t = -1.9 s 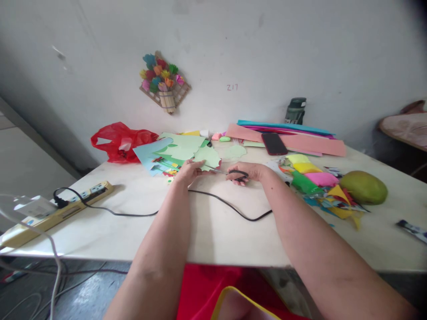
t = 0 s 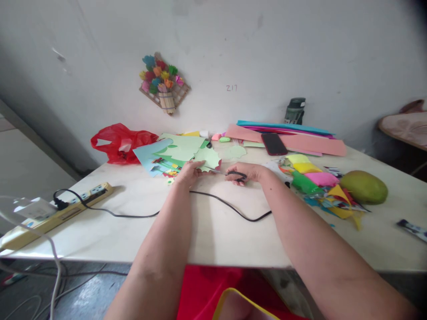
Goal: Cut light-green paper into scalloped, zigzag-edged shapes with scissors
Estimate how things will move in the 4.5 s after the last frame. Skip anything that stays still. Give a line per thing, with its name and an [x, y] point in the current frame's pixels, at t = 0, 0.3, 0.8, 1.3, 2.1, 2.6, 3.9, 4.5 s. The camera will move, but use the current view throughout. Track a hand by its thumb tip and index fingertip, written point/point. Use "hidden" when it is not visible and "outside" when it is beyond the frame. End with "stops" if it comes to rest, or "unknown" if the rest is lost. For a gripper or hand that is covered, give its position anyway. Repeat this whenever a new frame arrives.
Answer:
black-handled scissors: [226, 174] [226, 174] [226, 174] [226, 174] [226, 173] [226, 174] [235, 152] [237, 148]
light-green scalloped paper cutout: [207, 158] [207, 159] [207, 159] [207, 159] [208, 158] [208, 159] [217, 161] [219, 155]
left hand: [205, 162]/[203, 160] [204, 162]/[203, 159] [204, 162]/[204, 159] [204, 162]/[203, 160] [205, 162]/[204, 159] [205, 162]/[204, 160] [215, 165]/[216, 163] [210, 154]/[215, 157]
right hand: [224, 181]/[232, 181] [224, 181]/[233, 179] [224, 181]/[233, 179] [226, 181]/[233, 179] [226, 181]/[233, 180] [226, 181]/[232, 180] [227, 160]/[230, 153] [227, 156]/[232, 150]

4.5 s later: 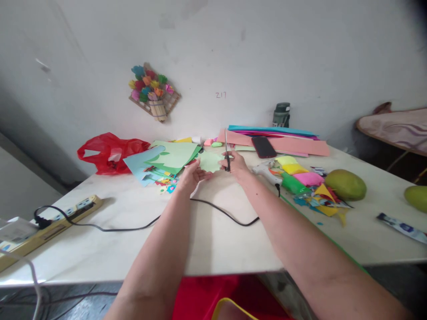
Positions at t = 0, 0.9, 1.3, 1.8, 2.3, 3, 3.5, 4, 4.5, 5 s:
black-handled scissors: [228, 154] [218, 165] [211, 169] [211, 168] [211, 168] [212, 168] [213, 168] [217, 169] [222, 166] [220, 167]
light-green scalloped paper cutout: [211, 161] [194, 158] [192, 157] [192, 157] [192, 159] [192, 159] [193, 158] [195, 158] [197, 158] [199, 159]
right hand: [219, 162]/[223, 155] [209, 163]/[215, 170] [206, 167]/[209, 177] [206, 167]/[209, 175] [206, 166]/[210, 174] [206, 166]/[211, 174] [207, 169]/[211, 173] [212, 170]/[217, 178] [219, 166]/[224, 174] [216, 167]/[222, 173]

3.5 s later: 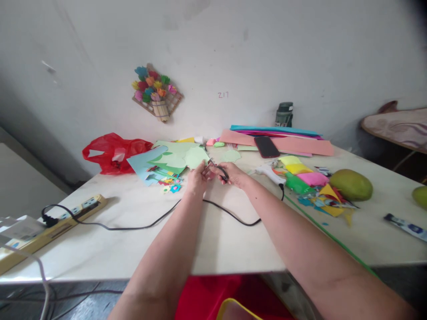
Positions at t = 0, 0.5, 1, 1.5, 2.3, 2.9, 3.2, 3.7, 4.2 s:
black-handled scissors: [216, 168] [221, 169] [226, 166] [224, 167] [223, 166] [219, 167] stops
right hand: [210, 169]/[215, 173] [216, 170]/[221, 177] [223, 166]/[227, 173] [220, 167]/[225, 173] [219, 166]/[224, 172] [215, 168]/[220, 173] stops

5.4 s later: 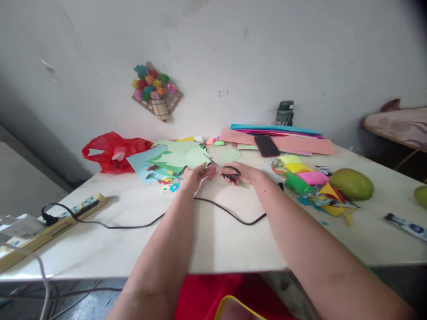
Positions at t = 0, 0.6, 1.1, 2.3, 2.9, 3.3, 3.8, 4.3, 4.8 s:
left hand: [207, 164]/[205, 162] [204, 164]/[201, 169] [202, 163]/[203, 164] [206, 162]/[202, 157] [205, 162]/[200, 155] stops
right hand: [218, 171]/[223, 177] [221, 177]/[224, 182] [221, 181]/[229, 184] [216, 165]/[219, 175] [215, 165]/[217, 174] stops

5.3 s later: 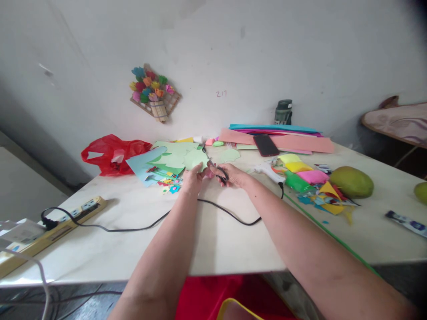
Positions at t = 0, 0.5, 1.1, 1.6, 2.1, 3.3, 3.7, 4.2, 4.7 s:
black-handled scissors: [216, 168] [221, 169] [225, 168] [222, 166] [218, 168] stops
right hand: [210, 169]/[214, 174] [217, 169]/[221, 177] [222, 172]/[227, 177] [218, 170]/[221, 176] [213, 170]/[216, 174] stops

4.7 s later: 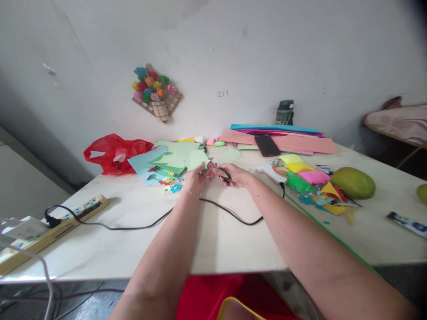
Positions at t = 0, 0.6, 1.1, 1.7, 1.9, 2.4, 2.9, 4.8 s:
black-handled scissors: [218, 169] [220, 170] [224, 172] [224, 175] [224, 175] [225, 177] [223, 179] [223, 182]
left hand: [205, 164]/[202, 159] [203, 164]/[201, 160] [200, 167]/[200, 160] [202, 166]/[202, 167] [199, 164]/[198, 161] [194, 167]/[195, 165] [198, 168]/[200, 167] [196, 168]/[196, 165]
right hand: [212, 170]/[215, 175] [215, 170]/[217, 176] [221, 177]/[223, 181] [222, 181]/[229, 182] [223, 183]/[231, 184] [224, 185]/[230, 185] [221, 187]/[226, 187] [221, 191]/[227, 189]

